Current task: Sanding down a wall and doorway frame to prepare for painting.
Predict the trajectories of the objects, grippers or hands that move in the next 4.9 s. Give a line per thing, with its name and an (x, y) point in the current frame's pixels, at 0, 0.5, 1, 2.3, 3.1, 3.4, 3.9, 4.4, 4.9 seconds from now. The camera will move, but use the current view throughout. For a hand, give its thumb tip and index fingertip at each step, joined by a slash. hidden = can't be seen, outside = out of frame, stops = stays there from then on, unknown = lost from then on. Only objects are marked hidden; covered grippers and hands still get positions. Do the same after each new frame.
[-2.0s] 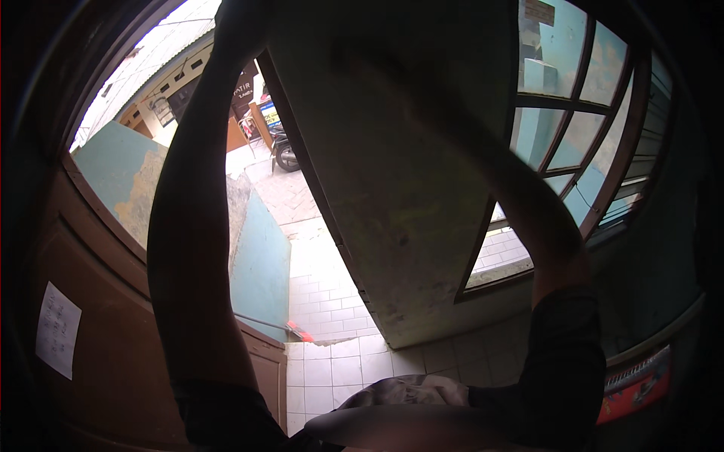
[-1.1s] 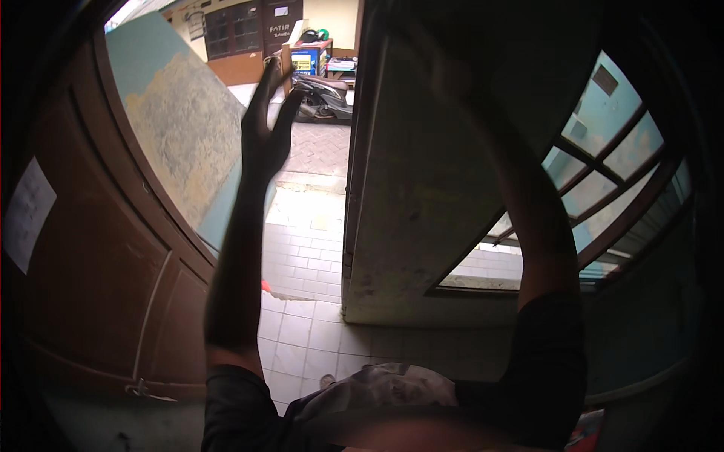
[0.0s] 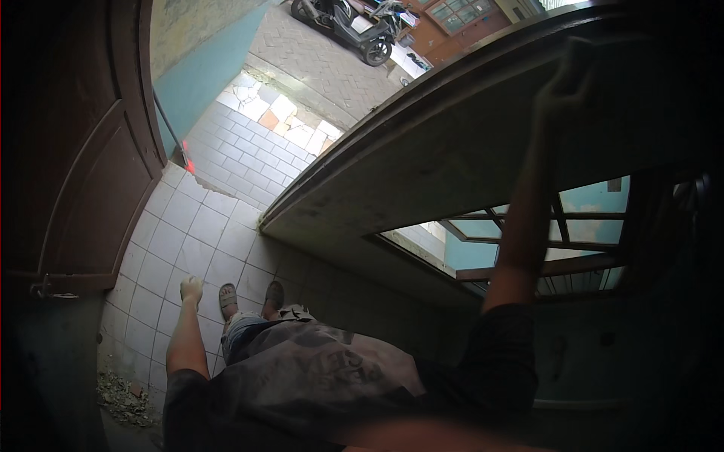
dark sanding block: (575, 66) (512, 68) (352, 184) (427, 146) (521, 127) (482, 123) (502, 123) (509, 133) (482, 128)
left hand: (200, 275)/(194, 273) (299, 213)/(295, 197) (345, 168)/(348, 130) (397, 92)/(433, 85) (586, 53)/(605, 41) (587, 56)/(607, 47) (582, 62)/(605, 48) (576, 68)/(603, 51) (570, 59)/(596, 48)
right hand: (554, 65)/(573, 61) (501, 74)/(530, 68) (372, 167)/(346, 161) (421, 134)/(455, 158) (494, 119)/(514, 135) (476, 122)/(495, 133) (481, 122)/(506, 141) (484, 125)/(507, 140) (468, 124)/(490, 136)

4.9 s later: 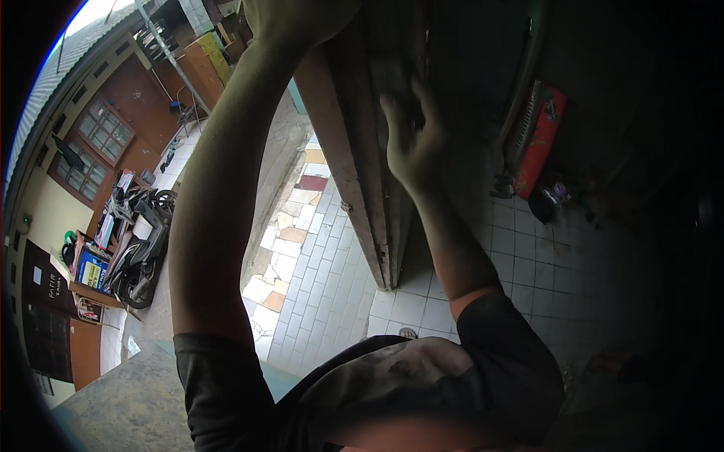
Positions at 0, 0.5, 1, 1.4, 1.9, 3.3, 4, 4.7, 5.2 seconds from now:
dark sanding block: (395, 88) (402, 130) (398, 156) (404, 154) (390, 175) (399, 146) (400, 179) (397, 160) (397, 170)
right hand: (388, 104)/(407, 82) (388, 126)/(406, 107) (392, 154)/(408, 135) (389, 162)/(404, 141) (393, 175)/(406, 158) (396, 162)/(406, 135) (391, 184)/(409, 164) (384, 164)/(408, 144) (388, 167)/(410, 147)

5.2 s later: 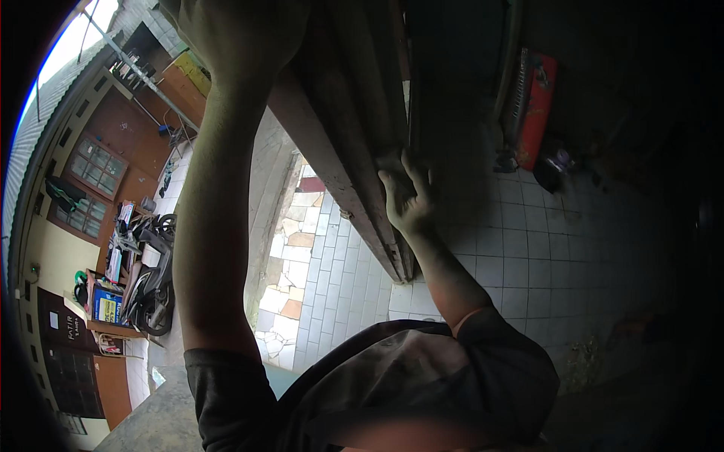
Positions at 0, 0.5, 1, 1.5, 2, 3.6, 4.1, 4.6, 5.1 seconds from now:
dark sanding block: (391, 169) (395, 122) (369, 111) (404, 154) (392, 126) (411, 182) (444, 210) (392, 214) (374, 156)
right hand: (381, 167)/(402, 143) (385, 140)/(410, 109) (354, 127)/(390, 89) (396, 166)/(409, 144) (385, 136)/(403, 113) (402, 186)/(420, 171) (454, 194)/(433, 197) (438, 182)/(424, 193) (426, 136)/(415, 146)

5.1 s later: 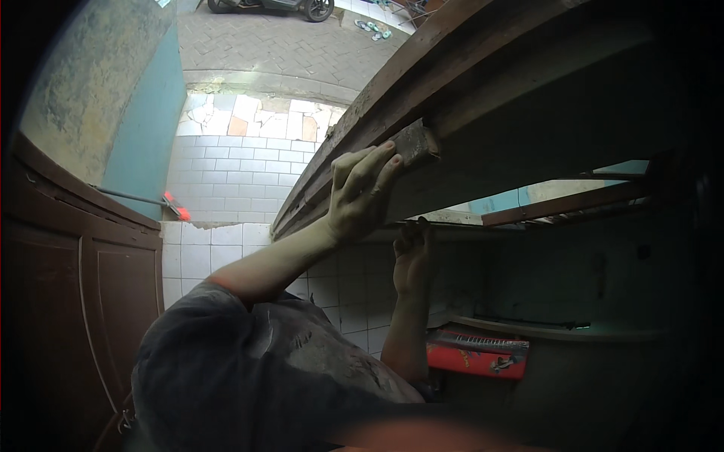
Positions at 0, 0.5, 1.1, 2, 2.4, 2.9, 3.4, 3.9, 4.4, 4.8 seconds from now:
dark sanding block: (407, 151) (387, 160) (378, 154) (371, 170) (343, 190) (366, 175) (355, 183) (326, 203) (329, 201) (370, 233)
left hand: (394, 173)/(403, 150) (377, 176)/(376, 155) (368, 179)/(366, 161) (373, 189)/(378, 164) (348, 206)/(346, 186) (357, 195)/(354, 179) (345, 200)/(340, 185) (331, 208)/(327, 194) (341, 207)/(340, 191) (360, 235)/(361, 225)
right hand: (432, 228)/(420, 218) (451, 195)/(447, 184) (471, 147)/(498, 136) (470, 141)/(497, 131) (462, 144)/(486, 134) (461, 151)/(483, 143) (465, 156)/(484, 144) (464, 153)/(482, 143) (468, 150)/(486, 143) (464, 157)/(483, 145)

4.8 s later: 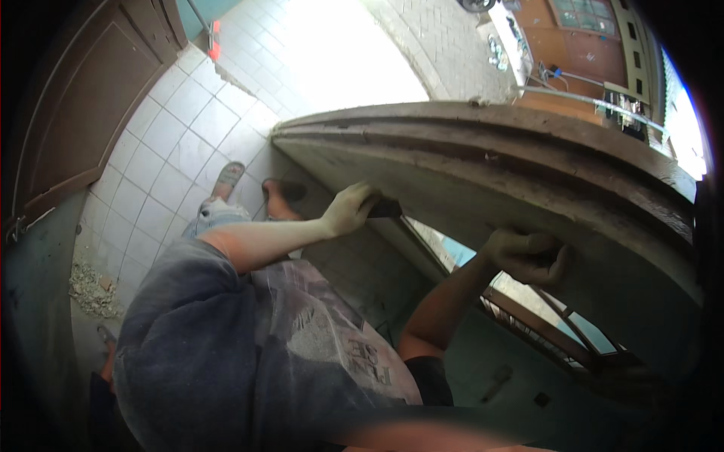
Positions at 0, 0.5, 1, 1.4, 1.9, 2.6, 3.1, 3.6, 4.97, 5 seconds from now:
dark sanding block: (382, 208) (378, 210) (361, 205) (406, 169) (348, 155) (415, 174) (362, 158) (401, 159) (362, 159) (363, 159)
left hand: (372, 202)/(380, 193) (374, 192)/(385, 193) (359, 191)/(372, 189) (385, 189)/(396, 150) (359, 173)/(360, 146) (404, 192)/(408, 154) (375, 175)/(375, 145) (384, 169)/(390, 137) (361, 173)/(360, 144) (365, 178)/(363, 149)
right hand: (551, 238)/(569, 243) (377, 212)/(393, 201) (365, 206)/(375, 195) (543, 252)/(560, 254) (568, 253)/(580, 257) (562, 249)/(572, 254) (551, 240)/(565, 248) (540, 234)/(548, 238) (424, 152)/(443, 140) (414, 152)/(428, 142)

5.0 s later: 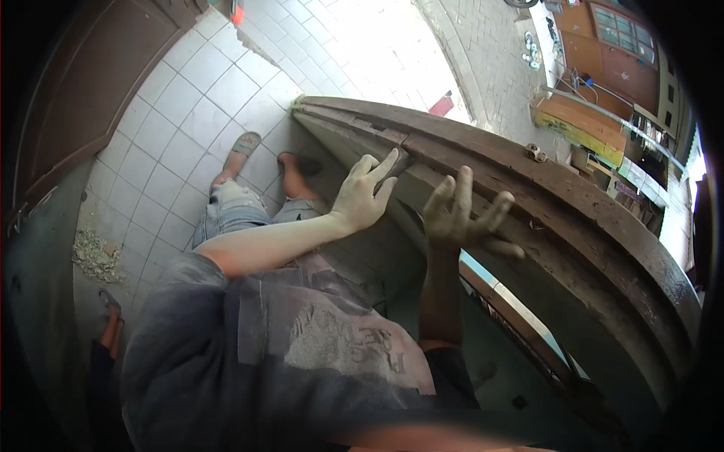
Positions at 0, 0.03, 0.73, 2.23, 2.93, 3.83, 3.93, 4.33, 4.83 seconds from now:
dark sanding block: (394, 166) (395, 166) (341, 141) (431, 190) (576, 266) (550, 345) (541, 323) (556, 358) (647, 342)
left hand: (391, 181)/(395, 150) (394, 187)/(397, 156) (343, 152)/(340, 134) (430, 213)/(448, 180) (540, 267)/(591, 270) (536, 335)/(573, 335) (534, 343)/(570, 330) (579, 332)/(639, 317) (573, 266)/(670, 243)
right hand: (464, 184)/(486, 178) (454, 181)/(470, 174) (439, 194)/(441, 191) (423, 223)/(452, 213) (521, 299)/(542, 280) (519, 312)/(539, 287) (527, 314)/(546, 288) (562, 368)/(589, 343) (649, 324)/(660, 345)

